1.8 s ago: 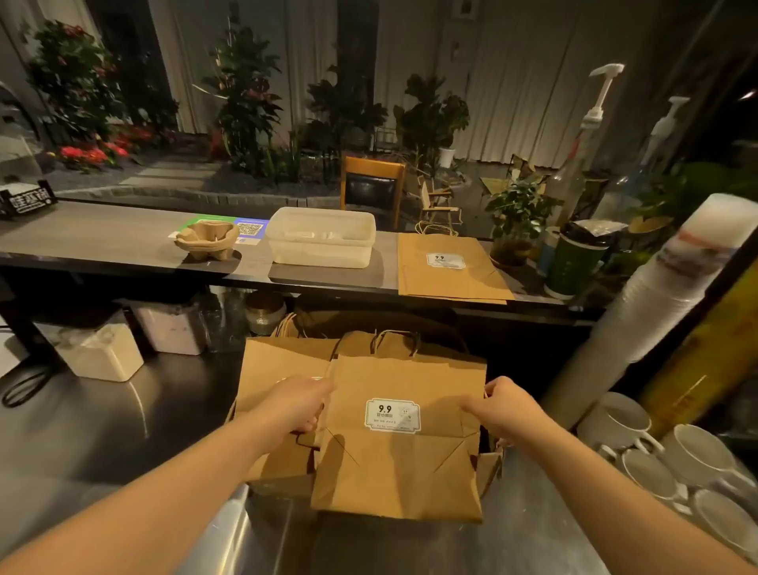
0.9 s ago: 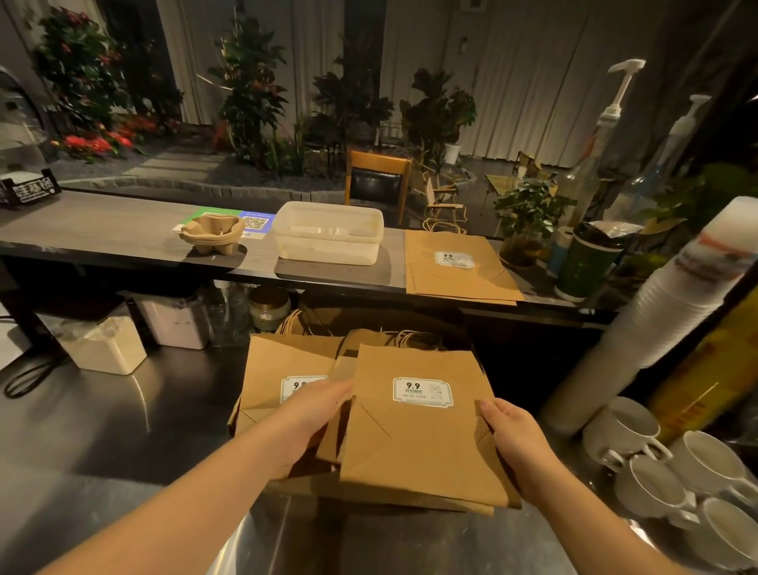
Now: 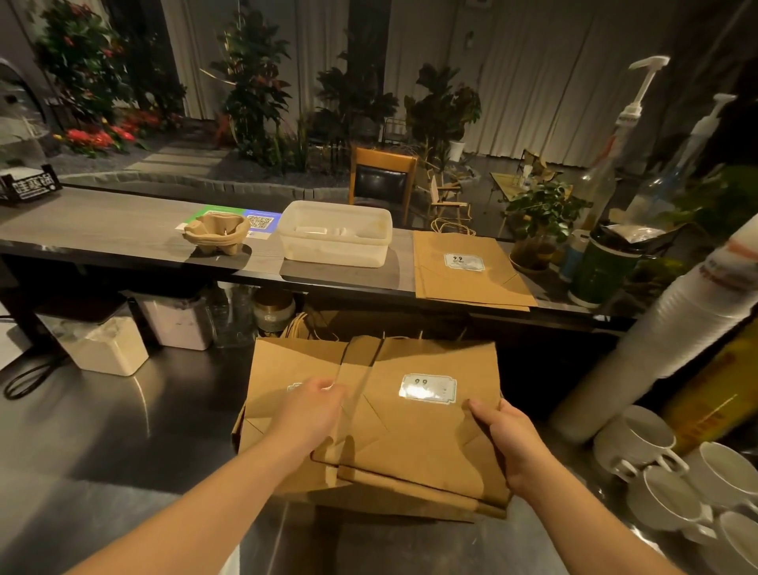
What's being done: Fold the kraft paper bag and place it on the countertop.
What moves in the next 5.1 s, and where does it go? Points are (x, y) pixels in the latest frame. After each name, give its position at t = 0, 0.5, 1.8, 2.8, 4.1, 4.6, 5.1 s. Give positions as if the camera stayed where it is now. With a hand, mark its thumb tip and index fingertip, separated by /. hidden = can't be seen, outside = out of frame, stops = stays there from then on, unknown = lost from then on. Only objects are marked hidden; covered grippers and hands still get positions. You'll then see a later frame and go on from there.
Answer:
kraft paper bag with label: (426, 417) (401, 414) (328, 421) (404, 371) (469, 260) stops
left hand: (339, 379)/(333, 372) (341, 380)/(336, 376) (273, 379)/(245, 367) (361, 320)/(351, 295) (434, 252)/(428, 247) (463, 305)/(441, 262) (445, 303)/(428, 260)
right hand: (470, 400)/(469, 402) (438, 401)/(444, 402) (372, 393)/(373, 379) (447, 368)/(456, 351) (504, 249)/(520, 242) (496, 282)/(524, 268) (498, 300)/(520, 272)

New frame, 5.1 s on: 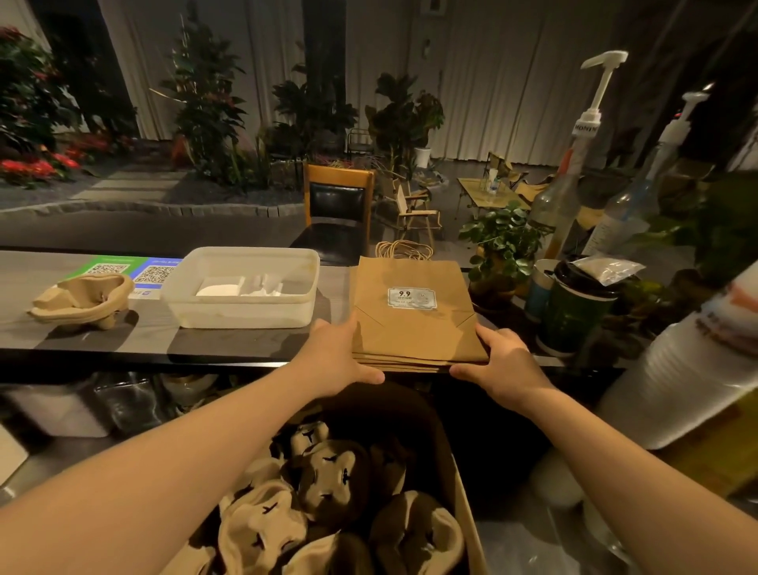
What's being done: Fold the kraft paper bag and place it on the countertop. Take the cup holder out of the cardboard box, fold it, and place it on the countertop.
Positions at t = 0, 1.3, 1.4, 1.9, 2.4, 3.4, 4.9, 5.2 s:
brown pulp cup holder: (328, 557) outside outside outside (307, 528) (269, 548) (259, 549) (246, 547)
brown pulp cup holder: (417, 533) (392, 547) (395, 546) (394, 546) (376, 490) (319, 506) hidden hidden
left hand: (383, 374)/(363, 315) (317, 542)/(315, 502) (318, 547)/(315, 504) (305, 551)/(299, 525) (288, 527)/(286, 497) (271, 473)/(303, 497) (252, 497)/(275, 491) (240, 498)/(262, 493)
right hand: (451, 364)/(477, 320) (384, 547)/(376, 520) outside/(384, 555) (387, 569)/outside (385, 516)/(378, 528) outside/(296, 563) (334, 472)/(362, 451) (335, 483)/(343, 467)

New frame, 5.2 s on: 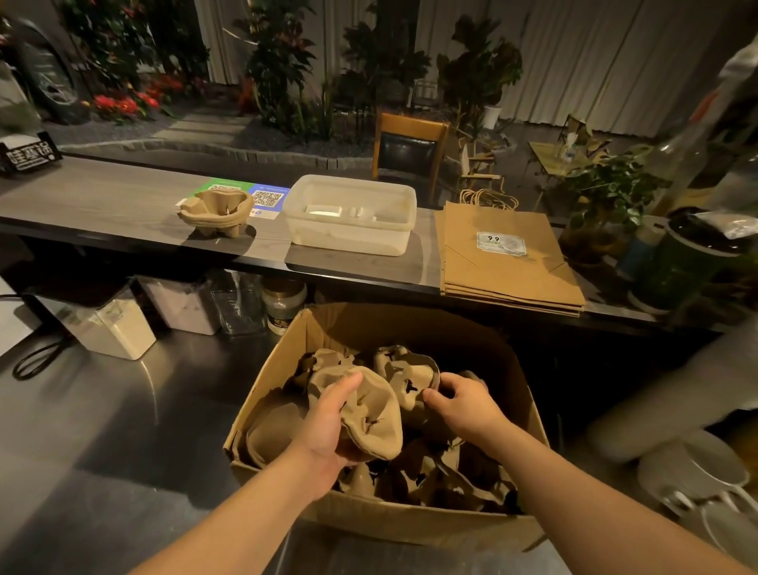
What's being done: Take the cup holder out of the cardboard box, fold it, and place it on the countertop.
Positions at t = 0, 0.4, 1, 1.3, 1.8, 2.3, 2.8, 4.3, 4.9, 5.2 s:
brown pulp cup holder: (365, 413) (372, 422) (375, 417) (339, 391) (313, 401) (309, 405) (330, 416) (331, 389) (305, 399) (304, 400)
brown pulp cup holder: (411, 382) (411, 396) (383, 396) hidden hidden hidden hidden hidden hidden hidden
brown pulp cup holder: hidden hidden hidden hidden (369, 420) (369, 414) (413, 383) (349, 380) hidden hidden
left hand: (363, 375)/(368, 381) (363, 374)/(374, 387) (370, 375)/(387, 386) (319, 357)/(341, 361) (291, 369)/(312, 367) (271, 366)/(309, 370) (308, 372)/(328, 367) (340, 380)/(322, 342) (310, 386)/(294, 350) (307, 392)/(294, 353)
right hand: (419, 392)/(423, 383) (448, 411)/(431, 390) (436, 421)/(402, 393) (418, 416)/(409, 393) (371, 432)/(394, 399) (346, 430)/(385, 402) (440, 382)/(398, 389) (355, 395)/(345, 403) (348, 452)/(360, 415) (333, 485)/(343, 458)

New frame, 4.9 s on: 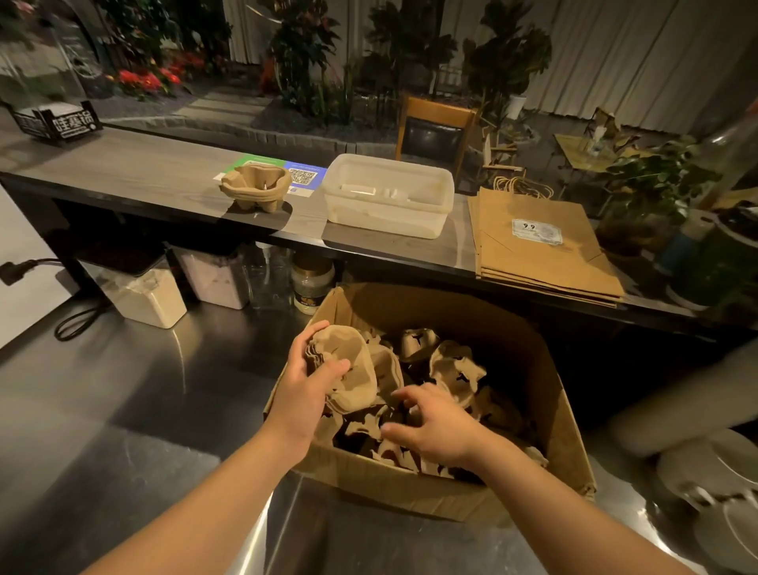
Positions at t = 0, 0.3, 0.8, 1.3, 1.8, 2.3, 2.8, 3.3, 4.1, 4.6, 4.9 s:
brown pulp cup holder: (343, 370) (343, 371) (342, 368) (372, 395) (383, 389) (375, 383) (374, 385) (385, 394) (401, 402) (388, 396) (386, 394)
brown pulp cup holder: (394, 453) (394, 449) (400, 430) (423, 397) (395, 382) hidden hidden hidden hidden hidden hidden
brown pulp cup holder: (456, 371) (456, 371) (456, 371) (458, 370) (459, 370) (460, 370) (466, 354) (434, 402) (422, 404) hidden hidden
left hand: (350, 357)/(333, 323) (347, 363)/(333, 326) (340, 354)/(329, 324) (375, 342)/(390, 341) (400, 368)/(392, 337) (381, 364)/(373, 338) (369, 358)/(373, 341) (392, 345)/(396, 340) (429, 380)/(415, 350) (400, 374)/(383, 347) (394, 374)/(382, 341)
right hand: (380, 424)/(390, 391) (368, 452)/(373, 431) (399, 429)/(394, 407) (420, 363)/(417, 349) (423, 350)/(427, 318) (436, 400)/(465, 341) (454, 376)/(482, 334) (455, 376)/(437, 359) (439, 370)/(439, 314) (444, 466)/(440, 411) (459, 467)/(446, 437)

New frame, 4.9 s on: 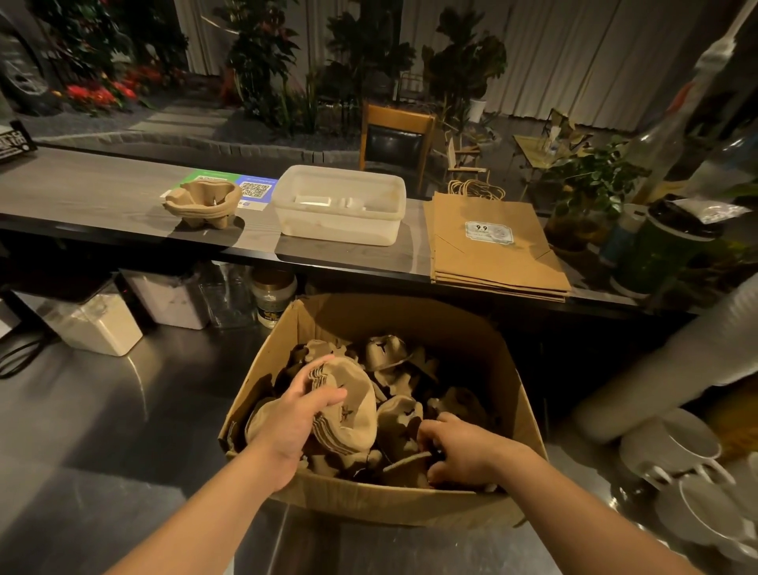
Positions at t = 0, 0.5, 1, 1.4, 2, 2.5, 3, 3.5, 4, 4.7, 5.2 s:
brown pulp cup holder: (343, 408) (340, 403) (342, 426) (345, 427) (340, 417) (345, 418) (339, 420) (351, 416) (337, 398) stops
brown pulp cup holder: (410, 465) (411, 403) (381, 387) (373, 387) (358, 391) hidden hidden hidden hidden hidden hidden
brown pulp cup holder: hidden hidden hidden hidden (424, 428) (405, 410) (393, 419) (375, 404) hidden hidden hidden
brown pulp cup holder: (386, 352) (386, 352) (386, 352) (386, 352) (386, 352) (386, 352) (386, 352) (386, 352) (386, 352) (386, 352) (395, 331)
left hand: (350, 387)/(339, 354) (333, 375)/(333, 360) (337, 370)/(359, 391) (334, 366)/(353, 377) (351, 368)/(335, 354) (355, 361)/(342, 353) (355, 362)/(345, 354) (374, 379)/(367, 358) (333, 370)/(328, 348) (341, 376)/(334, 355) (334, 374)/(331, 353)
right hand: (427, 473)/(412, 444) (441, 397)/(429, 385) (415, 401)/(405, 383) (405, 404)/(397, 378) (442, 363)/(438, 361) (426, 371)/(404, 350) (405, 379)/(392, 366) (385, 368)/(381, 353) (410, 372)/(422, 348) (421, 377)/(412, 347) (424, 355)/(422, 344)

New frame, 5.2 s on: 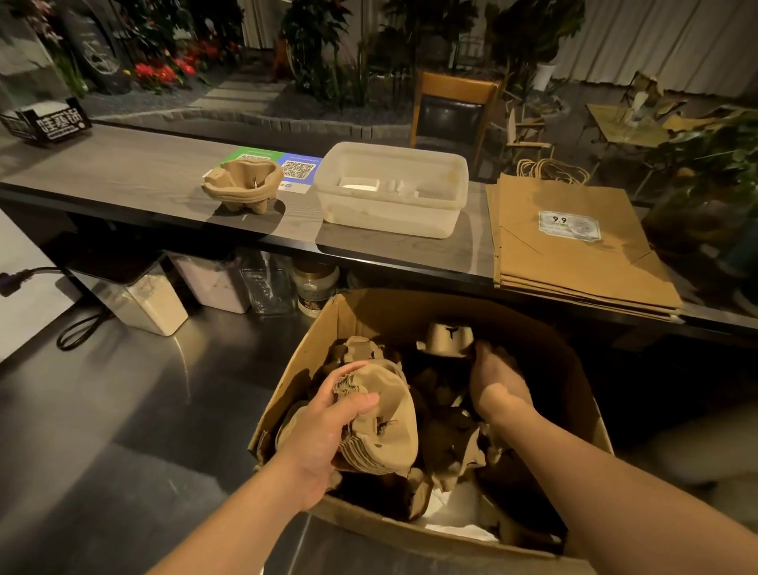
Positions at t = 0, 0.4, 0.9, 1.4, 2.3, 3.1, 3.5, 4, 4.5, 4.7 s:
brown pulp cup holder: (378, 420) (374, 416) (373, 419) (377, 439) (367, 442) (370, 449) (363, 401) (363, 398) stops
brown pulp cup holder: (448, 341) (482, 325) (452, 391) (414, 422) (393, 451) hidden hidden hidden hidden hidden
brown pulp cup holder: hidden (472, 368) (482, 475) (461, 494) (432, 440) (387, 449) hidden hidden hidden hidden
brown pulp cup holder: hidden hidden hidden hidden hidden hidden (394, 477) (387, 473) (399, 468) (421, 450)
left hand: (375, 393)/(372, 363) (370, 396)/(369, 364) (365, 383)/(371, 360) (399, 417)/(388, 371) (372, 383)/(385, 376) (386, 423)/(384, 368) (349, 385)/(351, 355) (344, 381)/(348, 356) stops
right hand: (477, 366)/(475, 351) (496, 363)/(499, 335) (464, 372)/(446, 393) (426, 412)/(427, 427) (412, 381)/(408, 380) (378, 383)/(365, 362) (471, 377)/(473, 363) (405, 462)/(415, 438) (424, 442)/(425, 452) (452, 417)/(449, 431)

